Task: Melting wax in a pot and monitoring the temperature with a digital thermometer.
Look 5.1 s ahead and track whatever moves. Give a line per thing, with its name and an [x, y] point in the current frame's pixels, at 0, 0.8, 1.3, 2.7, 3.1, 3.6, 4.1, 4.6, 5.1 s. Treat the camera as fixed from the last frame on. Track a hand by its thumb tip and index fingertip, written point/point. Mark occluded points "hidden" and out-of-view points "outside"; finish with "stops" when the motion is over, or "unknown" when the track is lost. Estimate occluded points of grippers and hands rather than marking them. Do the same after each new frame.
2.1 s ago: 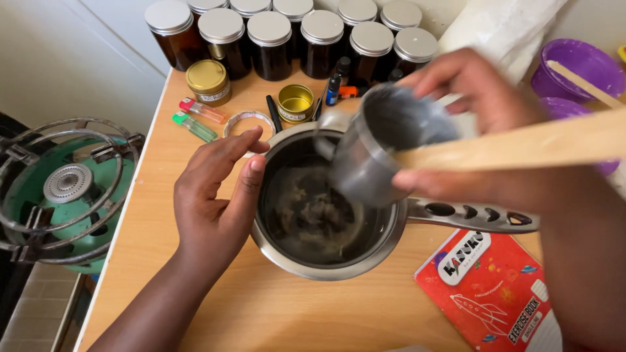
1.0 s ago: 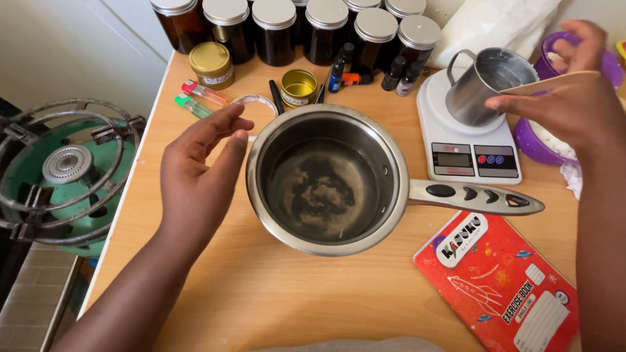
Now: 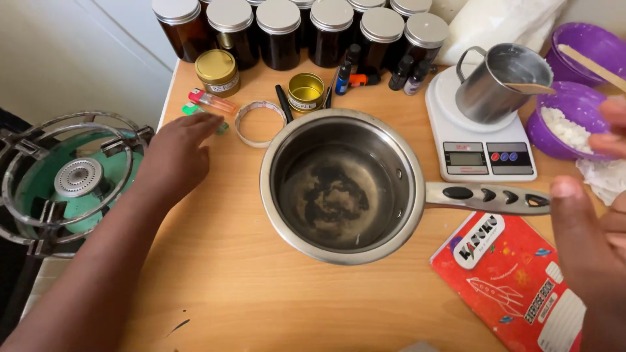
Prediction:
green lighter: [203, 117] [211, 131] [201, 115] hidden [70, 132] [139, 132] [202, 133] stops
left hand: [199, 153]/[221, 122] [124, 141]/[128, 133] [123, 241]/[106, 234] [124, 224]/[118, 234] [124, 223]/[114, 234] [132, 226]/[113, 241] [91, 263]/[97, 255] [121, 209]/[136, 196] [230, 209]/[238, 183]
right hand: [563, 181]/[602, 125] [165, 234]/[162, 212] [190, 143]/[203, 109] [74, 163]/[97, 173] [66, 121]/[85, 154] [164, 161]/[154, 124] [94, 285]/[89, 247] [440, 210]/[440, 169] [462, 216]/[467, 186]

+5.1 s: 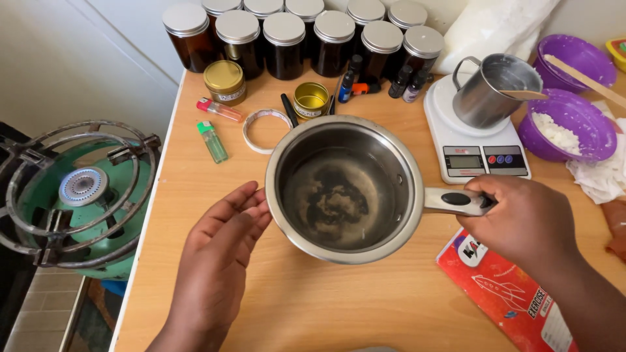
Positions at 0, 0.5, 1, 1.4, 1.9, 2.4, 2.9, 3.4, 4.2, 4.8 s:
steel saucepan: [344, 189] [217, 172] [37, 155] [21, 160] [26, 157] [14, 151] [17, 152] [14, 155] [17, 152] [13, 150]
digital probe thermometer: [330, 106] [330, 106] [330, 106] [330, 106] [330, 106] [330, 106] [330, 106] [326, 121] [320, 142] [230, 40]
left hand: [251, 212]/[255, 187] [21, 211]/[69, 175] outside outside outside [25, 166]/[33, 168] [139, 131]/[162, 131] [158, 127]/[153, 135] [153, 128]/[149, 134] [152, 126]/[145, 138]
right hand: [467, 216]/[471, 187] [376, 175]/[382, 170] [200, 149]/[195, 144] [166, 155]/[155, 151] [163, 154]/[155, 148] [157, 153]/[153, 148] [157, 157]/[146, 133] [217, 135]/[216, 111] [334, 150]/[324, 145] [230, 62]/outside

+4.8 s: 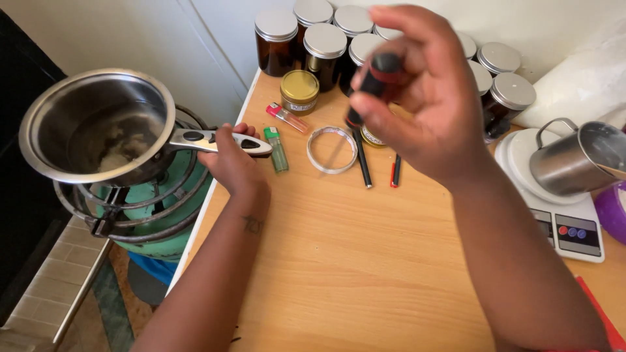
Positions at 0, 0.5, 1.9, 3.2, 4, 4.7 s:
steel saucepan: [98, 126] [94, 127] [120, 127] [109, 127] [103, 128] [101, 129]
digital probe thermometer: [372, 88] [237, 24] [206, 74] [192, 76] [190, 84] [191, 88]
left hand: [228, 128]/[216, 136] [211, 131]/[214, 142] [203, 125]/[206, 139] [222, 132]/[215, 137] [219, 131]/[212, 138] [218, 129]/[207, 132]
right hand: [356, 104]/[376, 31] outside/[254, 16] [210, 70]/[208, 60] [193, 72]/[193, 55] [190, 79]/[189, 65] [191, 84]/[188, 72]

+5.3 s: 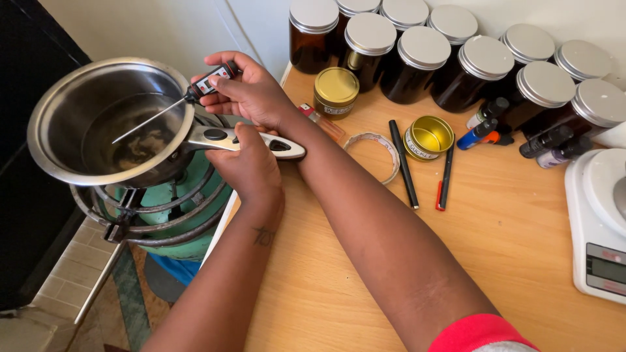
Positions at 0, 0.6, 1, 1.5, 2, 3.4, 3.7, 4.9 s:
steel saucepan: [111, 122] [109, 125] [108, 127] [104, 130] [107, 128] [130, 125] [123, 127] [134, 127]
digital probe thermometer: [209, 83] [208, 83] [202, 81] [203, 81] [210, 75] [196, 79] [192, 79] [205, 65]
left hand: [240, 129]/[232, 135] [237, 128]/[227, 130] [219, 131]/[220, 138] [218, 133]/[221, 140] [221, 140]/[229, 146] [270, 149]/[239, 153] [271, 150]/[237, 153] [244, 148]/[233, 155]
right hand: [210, 79]/[208, 64] [213, 73]/[208, 63] [210, 69]/[208, 65] [211, 67]/[207, 64] [219, 63]/[216, 55] [198, 69]/[196, 59] [196, 71]/[191, 56] [215, 56]/[208, 34]

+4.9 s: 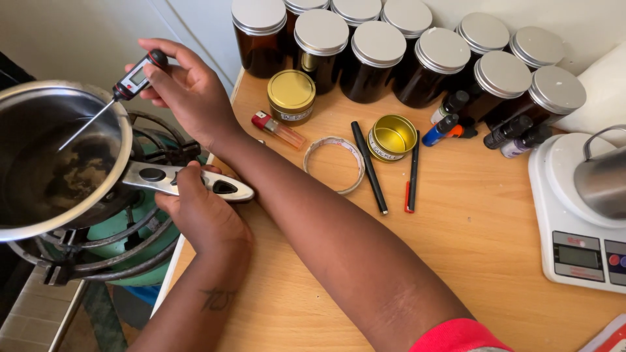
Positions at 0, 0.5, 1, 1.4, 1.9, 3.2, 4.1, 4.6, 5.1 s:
steel saucepan: [49, 160] [40, 160] [31, 160] [34, 160] [42, 160] [36, 161] stops
digital probe thermometer: [137, 78] [127, 93] [115, 103] [115, 104] [117, 105] [117, 101] [112, 105] stops
right hand: [147, 67]/[137, 43] [131, 79]/[115, 57] [119, 92]/[111, 71] [119, 92]/[101, 61] [122, 90]/[107, 65] [122, 89]/[107, 63] [115, 94]/[99, 65] stops

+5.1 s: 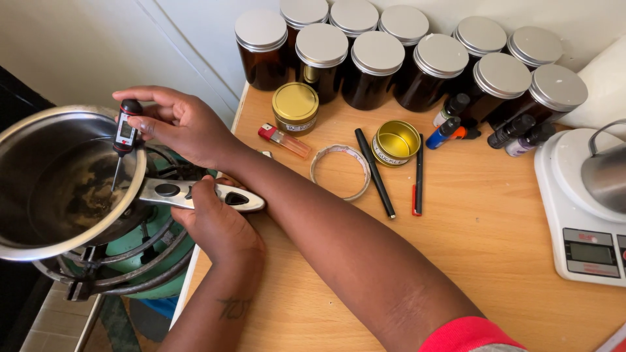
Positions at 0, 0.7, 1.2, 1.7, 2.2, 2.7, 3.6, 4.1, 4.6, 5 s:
left hand: [206, 180]/[188, 183] [205, 180]/[188, 182] [206, 181]/[188, 181] [206, 180]/[189, 183] [206, 180]/[187, 181] [206, 181]/[187, 181] [205, 181]/[188, 182] [206, 181]/[176, 184] stops

